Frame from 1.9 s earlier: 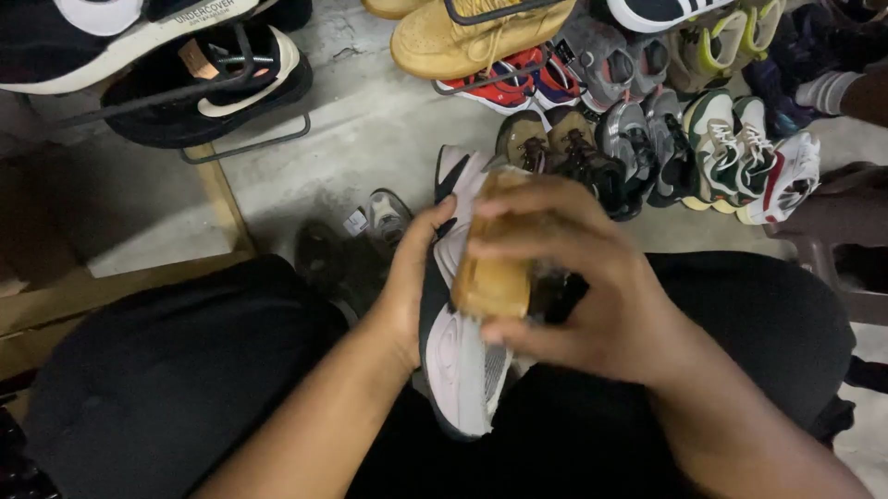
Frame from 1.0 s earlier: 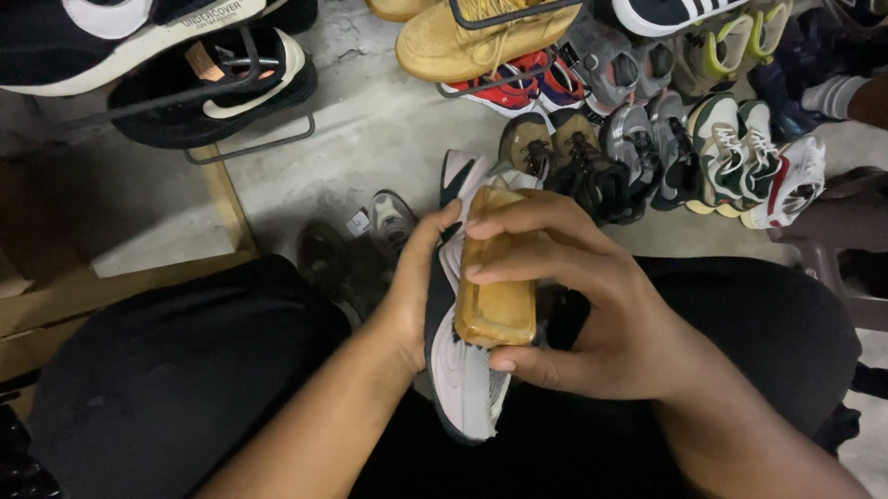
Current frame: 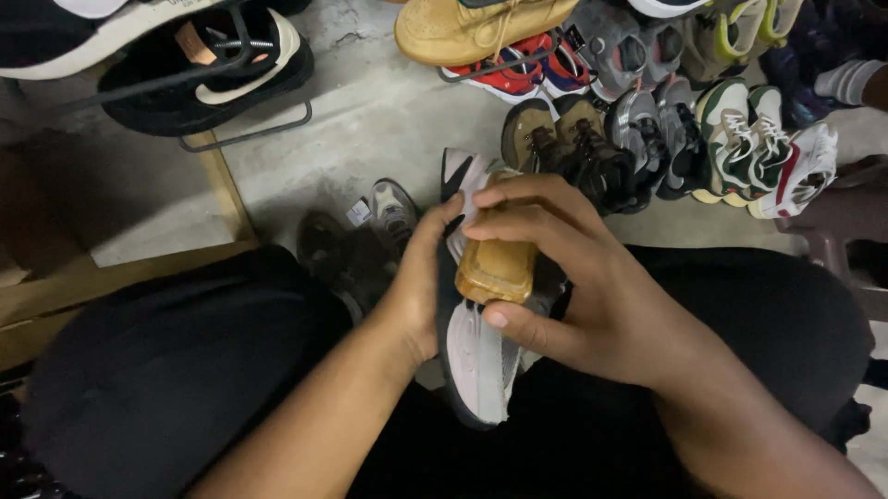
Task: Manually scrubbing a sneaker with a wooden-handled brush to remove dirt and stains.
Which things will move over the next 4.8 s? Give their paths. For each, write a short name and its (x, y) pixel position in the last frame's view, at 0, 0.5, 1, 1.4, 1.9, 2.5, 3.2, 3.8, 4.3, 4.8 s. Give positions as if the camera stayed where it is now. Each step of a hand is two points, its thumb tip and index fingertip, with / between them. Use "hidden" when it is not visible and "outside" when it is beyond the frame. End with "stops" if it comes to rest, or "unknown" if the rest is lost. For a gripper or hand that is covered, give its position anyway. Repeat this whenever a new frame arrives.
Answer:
wooden scrub brush: (499, 244) (498, 240) (499, 239) (498, 239) (499, 236) (498, 234) (499, 237) (506, 249) (514, 236) (520, 223)
right hand: (486, 313)/(467, 233) (486, 307)/(463, 228) (491, 307)/(466, 228) (489, 307)/(465, 230) (491, 303)/(466, 226) (489, 297)/(466, 223) (491, 302)/(467, 231) (496, 335)/(473, 254) (501, 324)/(484, 236) (494, 312)/(493, 215)

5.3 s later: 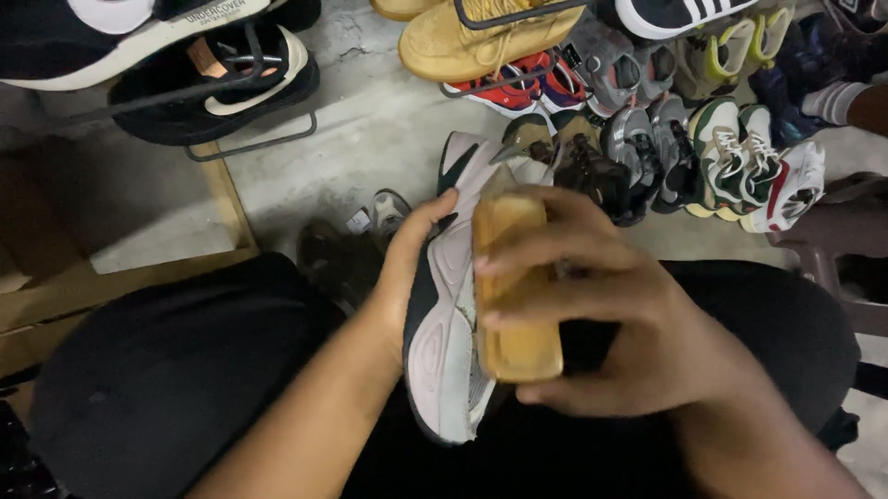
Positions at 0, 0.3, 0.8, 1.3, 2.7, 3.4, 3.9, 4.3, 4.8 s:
pale pink and grey sneaker: (458, 291) (455, 282) (465, 279) (456, 276) (454, 276) (461, 282) (476, 290) stops
wooden scrub brush: (516, 287) (516, 269) (542, 212) (526, 256) (514, 265) (519, 259) (533, 217) (538, 206) (527, 233)
left hand: (453, 195)/(506, 228) (429, 198)/(491, 206) (431, 192)/(493, 192) (426, 193)/(485, 202) (425, 192)/(494, 201) (441, 192)/(511, 213) (464, 198)/(511, 214) (461, 197)/(511, 215) (467, 202)/(513, 221)
right hand: (518, 396)/(493, 323) (501, 370)/(491, 290) (508, 279)/(525, 200) (507, 351)/(505, 268) (503, 363)/(490, 293) (505, 357)/(495, 284) (498, 296)/(516, 223) (502, 273)/(524, 204) (499, 327)/(504, 247)

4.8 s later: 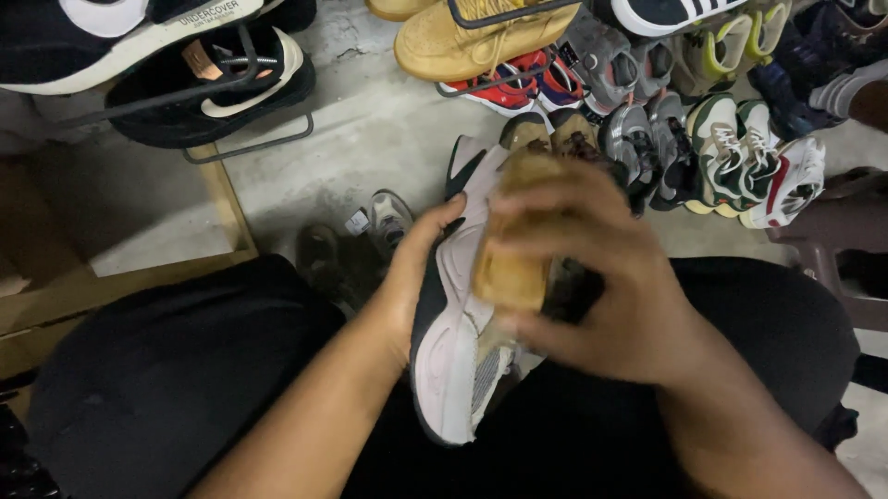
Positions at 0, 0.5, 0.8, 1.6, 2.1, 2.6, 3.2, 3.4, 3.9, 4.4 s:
pale pink and grey sneaker: (472, 294) (456, 284) (453, 282) (443, 271) stops
wooden scrub brush: (520, 233) (511, 248) (509, 262) (504, 293) (506, 264) (502, 293) (493, 277) (491, 295) (498, 273) (504, 286)
left hand: (462, 202)/(508, 220) (436, 193)/(501, 217) (430, 194)/(502, 210) (412, 194)/(484, 204) (413, 192)/(481, 201) (409, 196)/(488, 214) (421, 197)/(485, 210) (423, 195)/(494, 217) (424, 196)/(490, 218) (419, 199)/(475, 219)
right hand: (493, 327)/(497, 247) (495, 340)/(496, 263) (498, 359)/(487, 292) (505, 408)/(486, 329) (500, 362)/(487, 292) (505, 400)/(480, 330) (484, 369)/(471, 302) (489, 405)/(468, 331) (489, 375)/(478, 299) (500, 387)/(484, 320)

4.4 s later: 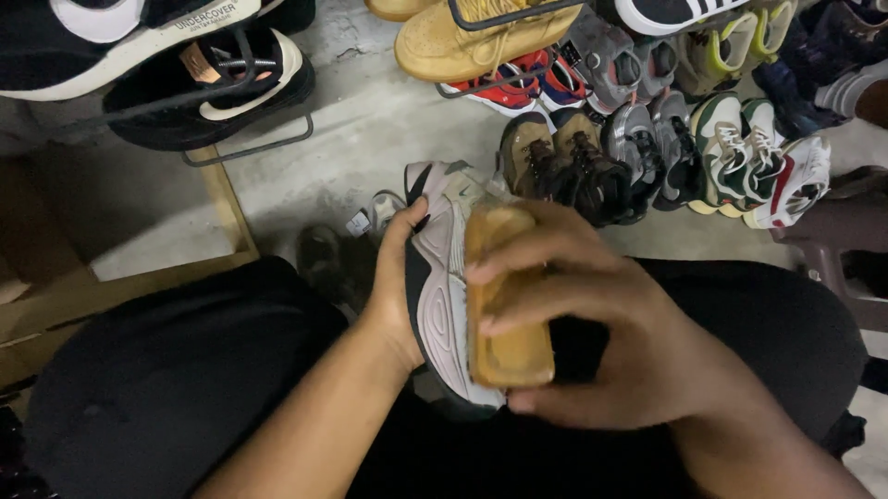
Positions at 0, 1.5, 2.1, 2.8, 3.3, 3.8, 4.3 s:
pale pink and grey sneaker: (450, 280) (459, 289) (467, 295) (480, 311) (475, 308) (490, 302) (490, 312)
wooden scrub brush: (508, 295) (497, 290) (506, 250) (514, 242) (498, 263) (477, 311) (488, 268)
left hand: (421, 202)/(479, 222) (449, 205)/(505, 233) (440, 200)/(505, 226) (465, 212)/(508, 243) (457, 210)/(504, 246) (471, 223)/(501, 245) (464, 227)/(511, 240)
right hand: (504, 399)/(488, 331) (485, 383)/(459, 316) (482, 336)/(478, 259) (479, 324)/(483, 248) (470, 348)/(469, 271) (474, 416)/(449, 345) (473, 344)/(461, 271)

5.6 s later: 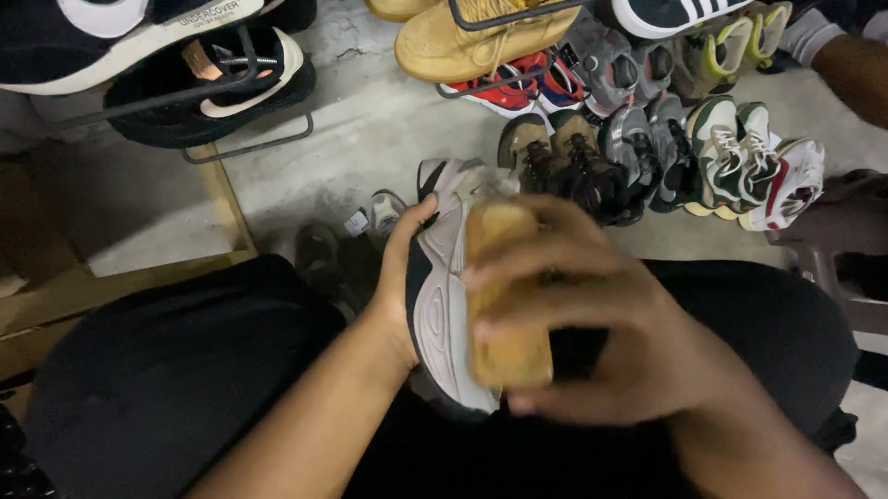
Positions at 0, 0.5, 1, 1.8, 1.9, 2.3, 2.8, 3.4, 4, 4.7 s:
pale pink and grey sneaker: (451, 283) (444, 277) (463, 292) (438, 264) (435, 261) (434, 257) (448, 280) (452, 261) (454, 269) (482, 266)
wooden scrub brush: (506, 294) (507, 287) (515, 231) (513, 272) (509, 307) (512, 296) (504, 253) (507, 283) (497, 258) outside
left hand: (430, 201)/(486, 234) (421, 198)/(482, 206) (440, 203)/(494, 219) (404, 201)/(466, 200) (396, 200)/(474, 201) (396, 197)/(463, 190) (425, 202)/(484, 212) (426, 189)/(507, 216) (446, 196)/(500, 220) (434, 225)/(476, 279)
right hand: (505, 409)/(483, 335) (511, 399)/(489, 312) (486, 315)/(492, 235) (506, 377)/(495, 287) (525, 425)/(495, 343) (527, 415)/(501, 331) (484, 348)/(483, 257) (501, 399)/(486, 313) (461, 351)/(470, 277) outside

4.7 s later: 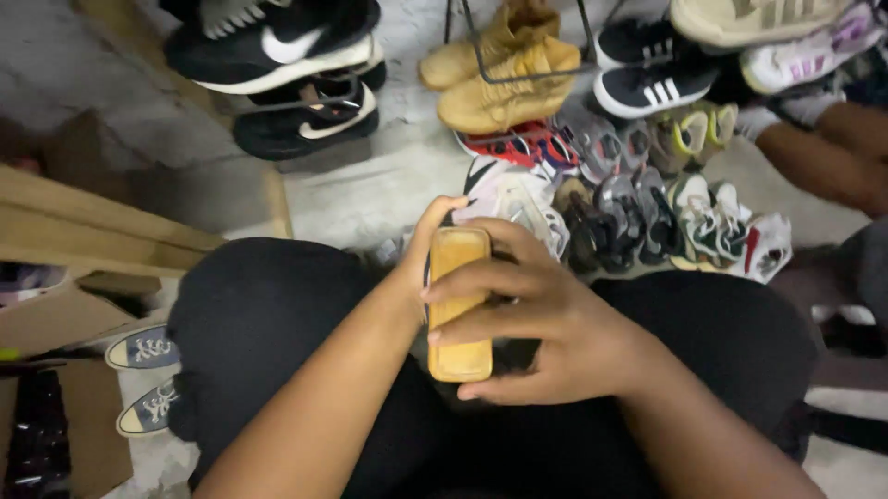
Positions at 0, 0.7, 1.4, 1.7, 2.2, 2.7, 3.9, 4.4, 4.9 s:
pale pink and grey sneaker: (497, 229) (488, 191) (459, 222) (450, 237) (447, 231) (447, 222) (450, 233) (448, 231) (447, 220)
wooden scrub brush: (459, 304) (444, 236) (470, 172) (467, 181) (459, 183) (449, 218) (469, 180) (459, 192) (454, 223)
left hand: (465, 199)/(491, 236) (464, 166)/(469, 206) (451, 176)/(492, 184) (443, 184)/(477, 207) (438, 181)/(475, 202) (440, 185)/(458, 216) (436, 182)/(476, 201) (436, 182)/(466, 207) (434, 186)/(469, 212)
right hand: (455, 392)/(442, 347) (429, 303)/(414, 247) (457, 225)/(451, 173) (450, 234)/(448, 180) (449, 237)/(444, 185) (442, 281)/(429, 230) (456, 228)/(456, 172) (452, 251)/(443, 200) (456, 284)/(437, 240)

